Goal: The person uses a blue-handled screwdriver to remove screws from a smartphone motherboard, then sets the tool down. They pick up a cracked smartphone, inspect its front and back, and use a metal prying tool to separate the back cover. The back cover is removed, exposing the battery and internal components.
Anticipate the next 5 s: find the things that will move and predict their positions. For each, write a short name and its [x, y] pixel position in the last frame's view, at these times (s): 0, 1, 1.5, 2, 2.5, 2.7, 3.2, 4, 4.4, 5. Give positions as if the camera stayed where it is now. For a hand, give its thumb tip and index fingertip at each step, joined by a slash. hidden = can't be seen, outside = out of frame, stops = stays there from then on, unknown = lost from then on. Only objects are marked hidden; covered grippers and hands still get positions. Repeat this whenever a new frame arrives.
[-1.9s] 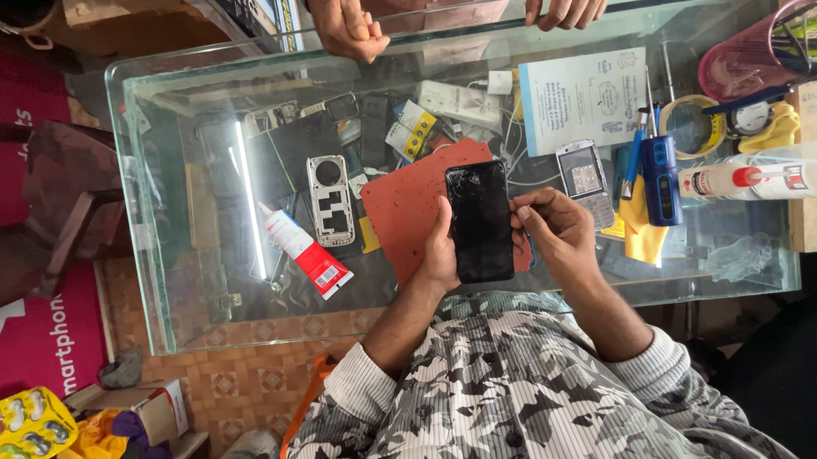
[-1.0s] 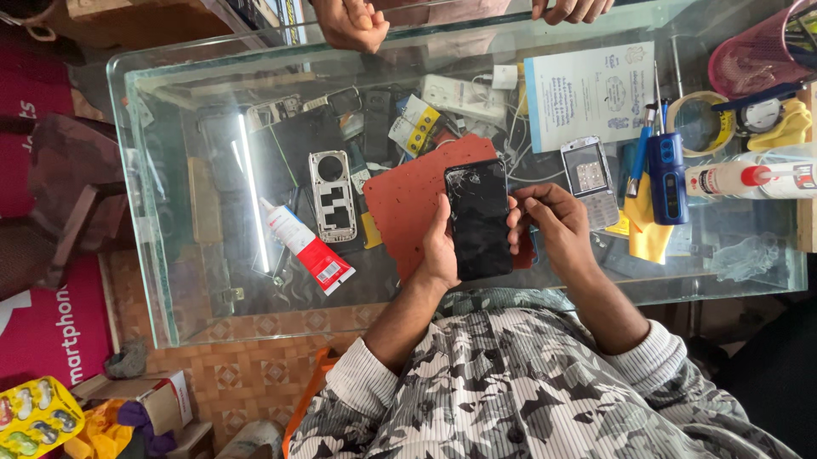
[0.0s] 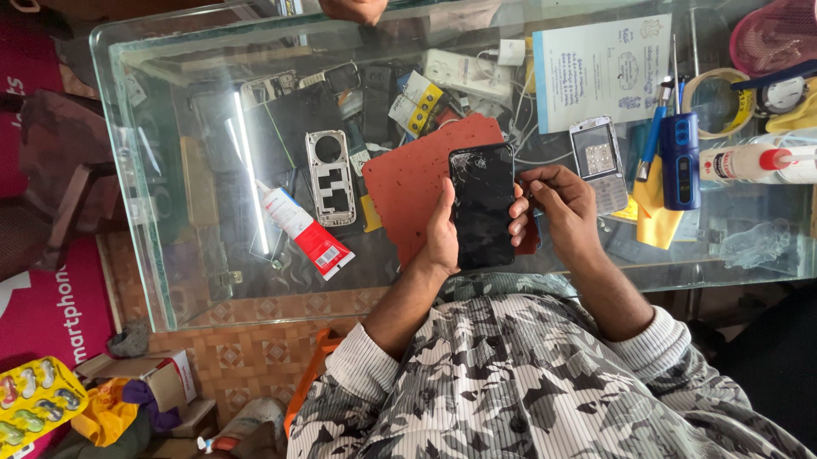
cracked blue smartphone: [483, 207] [487, 208] [487, 214] [494, 217] [496, 214] [504, 226] [532, 246] [507, 209] [506, 213] [518, 218]
left hand: [440, 175]/[516, 193] [448, 174]/[509, 183] [449, 171]/[511, 194] [455, 174]/[520, 195] [456, 176]/[524, 191] [459, 188]/[535, 205] [483, 219]/[558, 223] [461, 173]/[530, 183] [464, 173]/[530, 192] [477, 180]/[546, 197]
right hand: [537, 182]/[524, 179] [524, 182]/[515, 182] [526, 185]/[515, 185] [532, 188]/[521, 188] [538, 196]/[525, 192] [549, 214]/[538, 201] [578, 232]/[573, 225] [543, 186]/[527, 187] [547, 186]/[528, 192] [564, 197]/[546, 198]

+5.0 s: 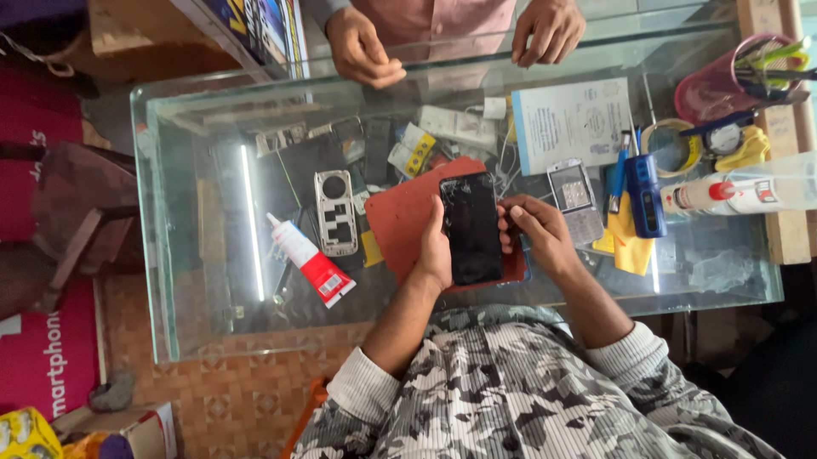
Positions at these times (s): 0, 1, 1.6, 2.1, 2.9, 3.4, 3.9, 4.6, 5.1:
cracked blue smartphone: [471, 229] [515, 245] [527, 258] [526, 253] [510, 217] [480, 227] [480, 224] [480, 222] [476, 244]
small SIM ejector pin: hidden hidden hidden hidden hidden [525, 209] [529, 190] [517, 191] [516, 196]
left hand: [431, 195]/[496, 209] [496, 246]/[491, 204] [490, 260]/[496, 223] [492, 270]/[496, 212] [483, 233]/[473, 186] [431, 197]/[511, 196] [429, 192]/[513, 199] [431, 191]/[506, 191] [434, 209]/[506, 227]
right hand: [513, 209]/[498, 212] [561, 251]/[544, 231] [566, 263]/[556, 246] [560, 245]/[547, 230] [534, 232]/[540, 211] [558, 200]/[539, 198] [553, 184]/[544, 181] [536, 191]/[530, 188] [536, 193]/[527, 194]

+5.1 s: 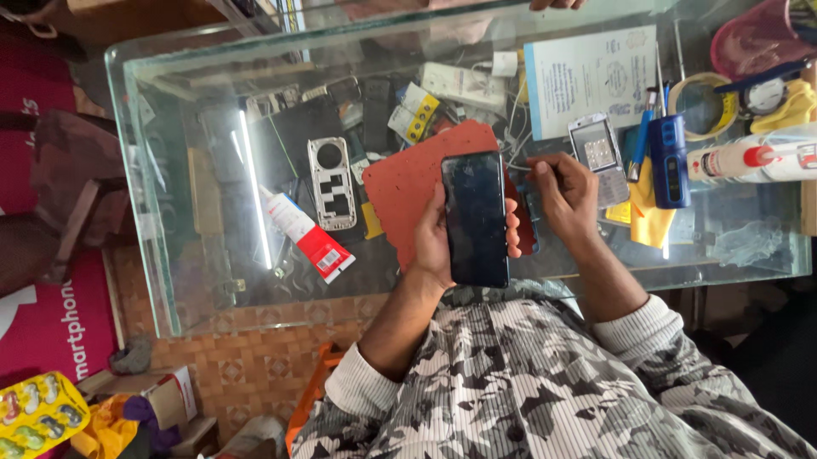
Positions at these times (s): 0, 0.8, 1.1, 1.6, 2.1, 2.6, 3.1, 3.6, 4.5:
cracked blue smartphone: [476, 219] [476, 217] [469, 219] [454, 227] [606, 258] [579, 237] [516, 223] [487, 227] [502, 214]
white and silver phone frame: [332, 184] [332, 184] [332, 184] [325, 181] [526, 186] [599, 169] stops
red and white glue tube: [309, 237] [309, 237] [284, 224] [283, 234] stops
left hand: [432, 183]/[508, 201] [343, 232]/[275, 223] [298, 237]/[262, 218] [332, 210]/[289, 180] [542, 212]/[512, 173] [542, 189]/[519, 153] [465, 210]/[452, 174] [450, 215]/[511, 200] [514, 228]/[509, 204]
right hand: [542, 164]/[532, 165] [485, 229]/[489, 211] [475, 232]/[481, 212] [466, 243]/[470, 220] [609, 284]/[624, 255] [590, 259]/[602, 231] [524, 242]/[528, 215] [502, 270]/[524, 235] [501, 263]/[531, 206]

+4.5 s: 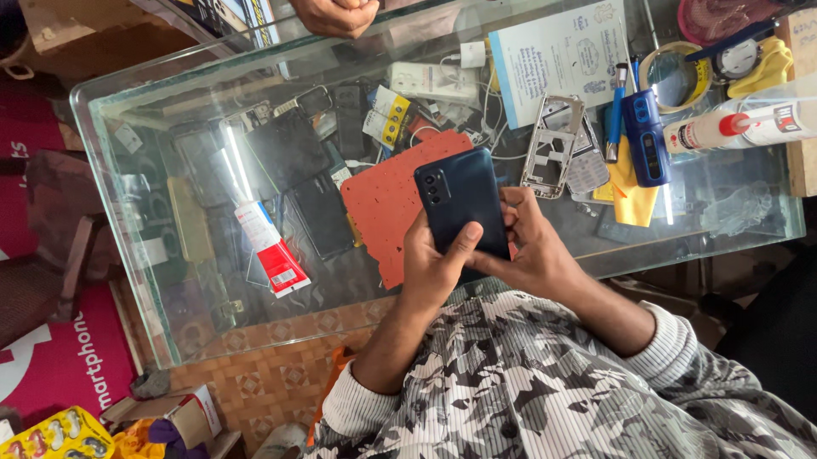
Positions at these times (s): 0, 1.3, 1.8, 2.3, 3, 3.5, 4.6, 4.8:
cracked blue smartphone: [462, 210] [429, 211] [431, 205] [428, 208] [386, 230] [385, 230] [389, 225] [390, 223]
left hand: [472, 224]/[467, 199] [383, 193]/[444, 189] [414, 195]/[443, 184] [375, 194]/[440, 184] [336, 223]/[391, 206] [334, 222]/[391, 204] [338, 218]/[394, 195] [338, 217]/[393, 194]
right hand: [468, 259]/[493, 198] outside unknown

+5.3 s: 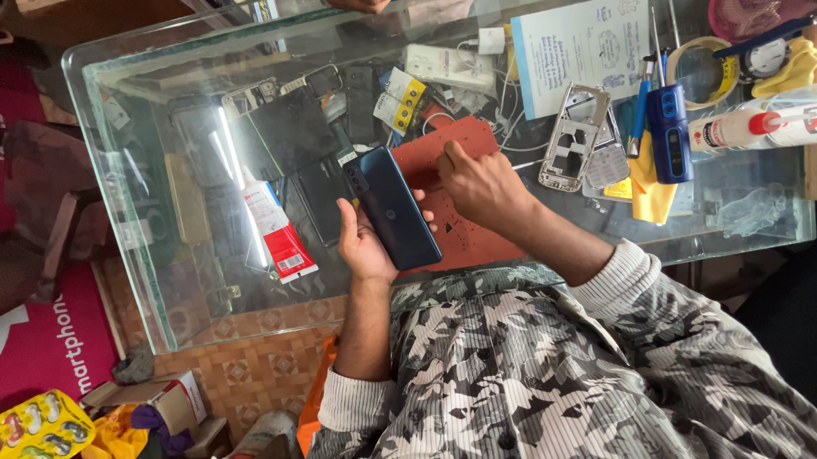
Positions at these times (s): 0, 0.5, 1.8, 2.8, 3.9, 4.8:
cracked blue smartphone: [392, 209] [402, 199] [477, 248] [466, 227] [460, 214] [494, 220]
long metal prying tool: [517, 167] [643, 167] hidden [536, 180] stops
red rubber work mat: [447, 198] [447, 198] [456, 222] [451, 210] stops
left hand: [336, 202]/[396, 182] [396, 186]/[411, 174] [467, 218]/[484, 225] [443, 191]/[473, 194] [440, 188]/[436, 220] [481, 201]/[470, 198]
right hand: [455, 178]/[456, 170] [585, 144]/[598, 143] [524, 171]/[529, 151] [511, 210]/[498, 213] [545, 318]/[543, 315] [513, 197]/[511, 172]

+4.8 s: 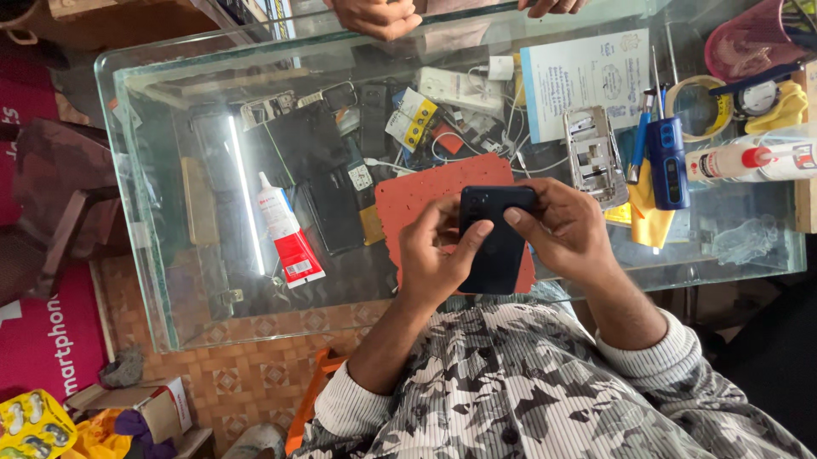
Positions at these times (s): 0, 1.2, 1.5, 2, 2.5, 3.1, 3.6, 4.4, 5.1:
cracked blue smartphone: [493, 238] [501, 234] [499, 236] [495, 223] [469, 211] [439, 231] [445, 248] [447, 250] [489, 255]
long metal prying tool: [527, 172] [527, 172] [527, 172] [527, 172] [527, 172] [538, 210] [642, 192] [669, 185] [725, 170]
left hand: [481, 220]/[470, 216] [472, 211]/[472, 208] [472, 210]/[471, 203] [479, 211]/[472, 197] [462, 198]/[447, 175] [456, 196]/[447, 199] [454, 214]/[439, 189] [449, 213]/[439, 195] [492, 225]/[486, 214]
right hand: [512, 217]/[510, 193] [515, 224]/[519, 202] [506, 227]/[511, 203] [508, 218]/[514, 191] [547, 187]/[558, 187] [520, 220]/[533, 216] [570, 181]/[575, 192] [557, 120]/[564, 113] [553, 222]/[572, 213]

